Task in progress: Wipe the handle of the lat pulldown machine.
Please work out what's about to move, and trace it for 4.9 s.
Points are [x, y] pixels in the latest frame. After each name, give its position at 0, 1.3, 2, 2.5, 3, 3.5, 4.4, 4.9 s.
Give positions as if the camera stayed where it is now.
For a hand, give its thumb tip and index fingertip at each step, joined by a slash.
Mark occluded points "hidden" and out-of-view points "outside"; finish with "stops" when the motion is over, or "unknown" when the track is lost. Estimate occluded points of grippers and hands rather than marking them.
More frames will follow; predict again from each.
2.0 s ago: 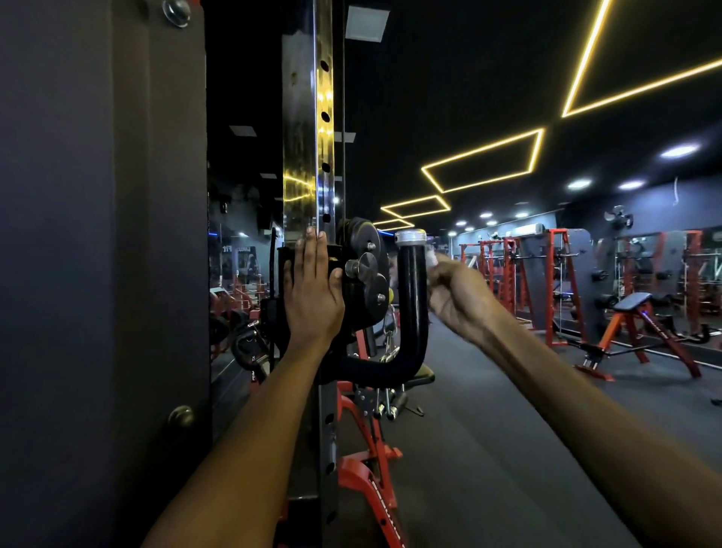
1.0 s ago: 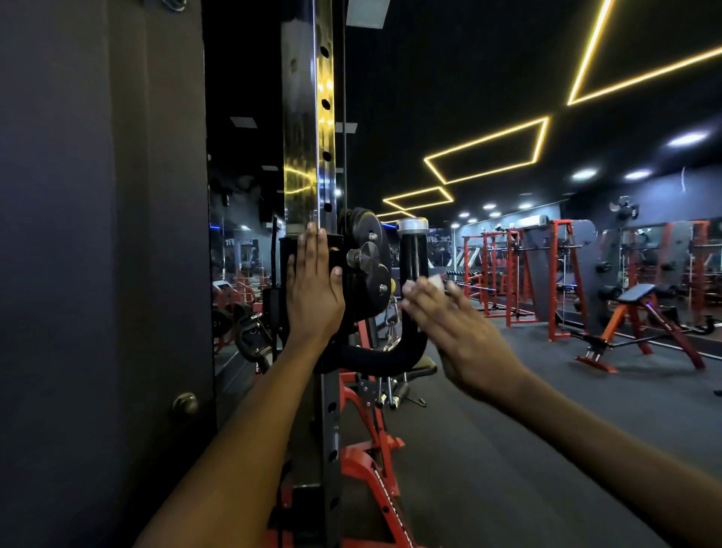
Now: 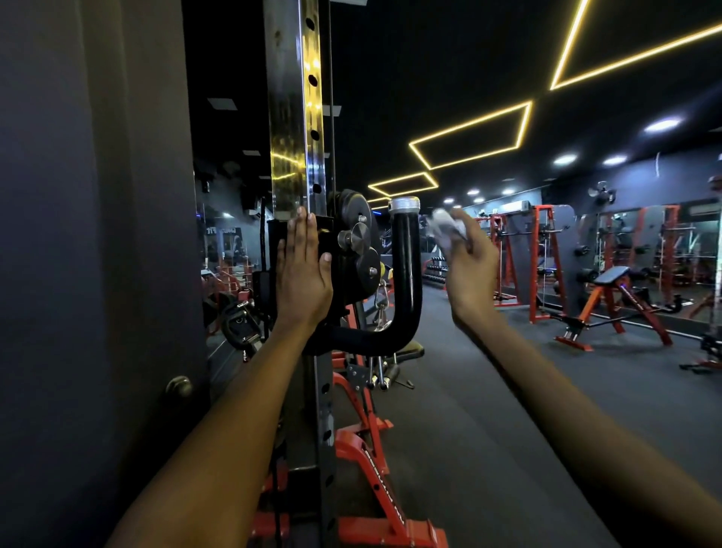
small white wipe: [447, 228] [367, 356] [354, 341] [421, 340] [360, 363] [380, 300] [424, 306] [447, 309]
right hand: [448, 237]/[441, 216] [396, 367]/[362, 348] [379, 381]/[356, 357] [416, 347]/[421, 316] [348, 370]/[343, 351] [362, 329]/[360, 326] [365, 344]/[358, 331] [455, 311]/[443, 297]

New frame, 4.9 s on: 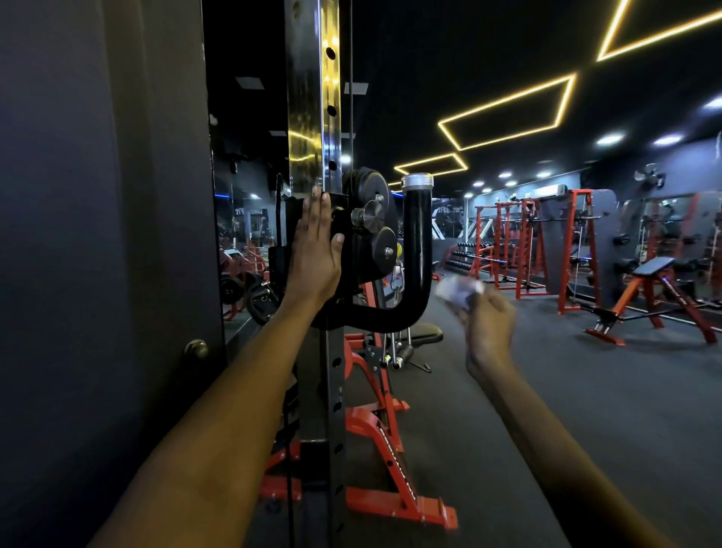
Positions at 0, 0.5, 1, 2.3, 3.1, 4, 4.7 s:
small white wipe: [458, 290] [358, 304] [413, 180] [429, 325] [363, 310] [415, 336] [442, 382]
left hand: [337, 232]/[320, 195] [337, 232]/[320, 194] [337, 232]/[320, 195] [337, 237]/[318, 200] [338, 240]/[319, 203] [337, 250]/[317, 215] [357, 351]/[332, 314]
right hand: [466, 292]/[454, 278] [368, 328]/[366, 327] [428, 230]/[402, 200] [426, 330]/[421, 307] [366, 345]/[354, 324] [405, 347]/[415, 322] [448, 375]/[451, 393]

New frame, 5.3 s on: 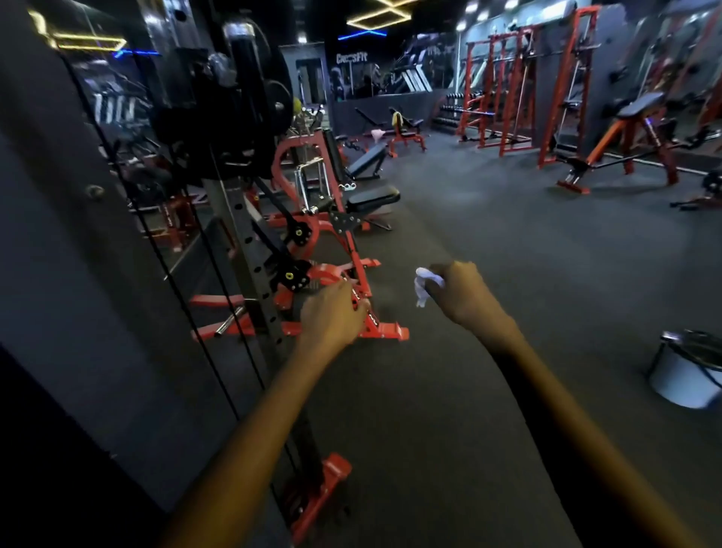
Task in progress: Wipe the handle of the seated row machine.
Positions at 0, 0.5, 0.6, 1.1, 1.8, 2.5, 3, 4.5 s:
small white wipe: [425, 284] [487, 301] [489, 285] [460, 238] [372, 198] [297, 189] [263, 183] [225, 167]
left hand: [365, 295]/[354, 285] [446, 305]/[431, 288] [450, 291]/[436, 278] [438, 241]/[424, 234] [357, 201]/[347, 201] [284, 191]/[274, 191] [248, 185]/[239, 183] [237, 188]/[231, 193]
right hand: [422, 273]/[430, 298] [485, 293]/[489, 307] [488, 283]/[491, 293] [459, 234]/[459, 240] [372, 196]/[369, 198] [294, 187]/[296, 190] [264, 184]/[267, 184] [235, 173]/[230, 175]

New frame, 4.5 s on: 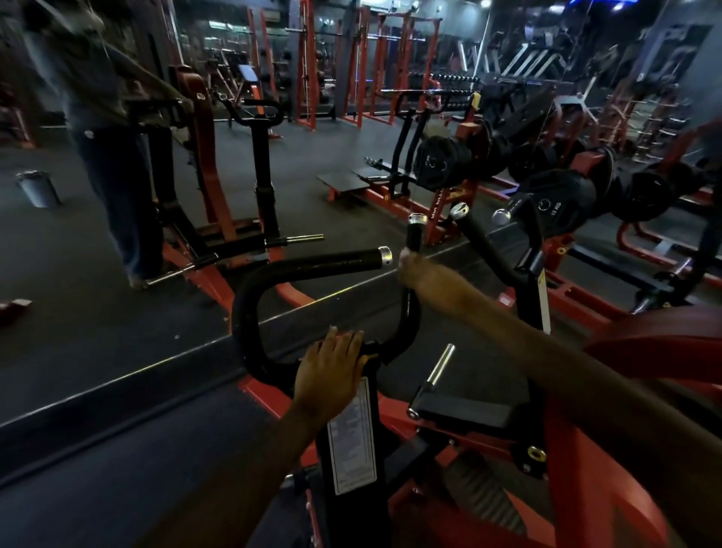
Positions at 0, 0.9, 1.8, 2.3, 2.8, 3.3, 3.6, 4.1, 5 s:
small white wipe: [404, 258] [432, 251] [421, 271] [396, 340] [432, 239] [427, 346] [424, 229] [437, 291] [380, 336]
left hand: [360, 357]/[350, 344] [360, 354]/[350, 343] [359, 350]/[349, 341] [359, 354]/[349, 337] [359, 348]/[348, 335] [359, 355]/[348, 335] [359, 350]/[349, 337] [360, 351]/[349, 335] [363, 372]/[355, 341]
right hand: [418, 290]/[404, 286] [425, 248]/[413, 248] [424, 285]/[419, 258] [383, 384]/[381, 351] [426, 247]/[416, 249] [422, 342]/[413, 344] [421, 254]/[412, 243] [441, 291]/[440, 285] [390, 365]/[380, 341]

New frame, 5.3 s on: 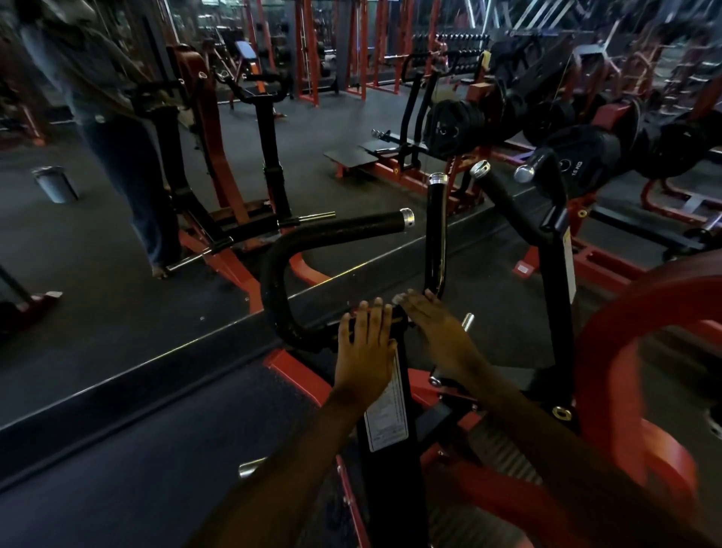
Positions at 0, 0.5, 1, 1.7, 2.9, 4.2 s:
small white wipe: [400, 298] [423, 294] [368, 211] [410, 220] [334, 224] [376, 354]
left hand: [393, 339]/[379, 304] [391, 341]/[379, 305] [368, 338]/[359, 308] [368, 339]/[359, 310] [369, 339]/[360, 309] [299, 378]/[301, 344]
right hand: [416, 322]/[403, 297] [435, 322]/[423, 298] [375, 253]/[359, 218] [417, 258]/[406, 231] [378, 253]/[339, 227] [388, 358]/[379, 341]

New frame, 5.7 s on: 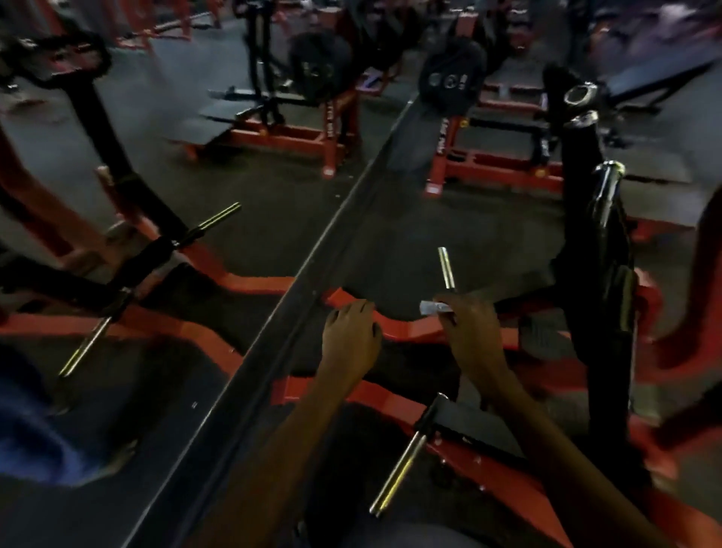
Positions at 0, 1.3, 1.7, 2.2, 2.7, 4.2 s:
small white wipe: [433, 307] [536, 260] [551, 244] [612, 241] [612, 234] [616, 269]
left hand: [373, 317]/[369, 303] [603, 197]/[648, 197] [601, 198]/[632, 214] [603, 199]/[634, 215] [602, 197]/[637, 210] [601, 194]/[641, 210]
right hand: [436, 310]/[430, 301] [537, 267]/[549, 255] [543, 247]/[566, 242] [567, 261]/[605, 250] [561, 258]/[596, 235] [545, 279]/[573, 283]

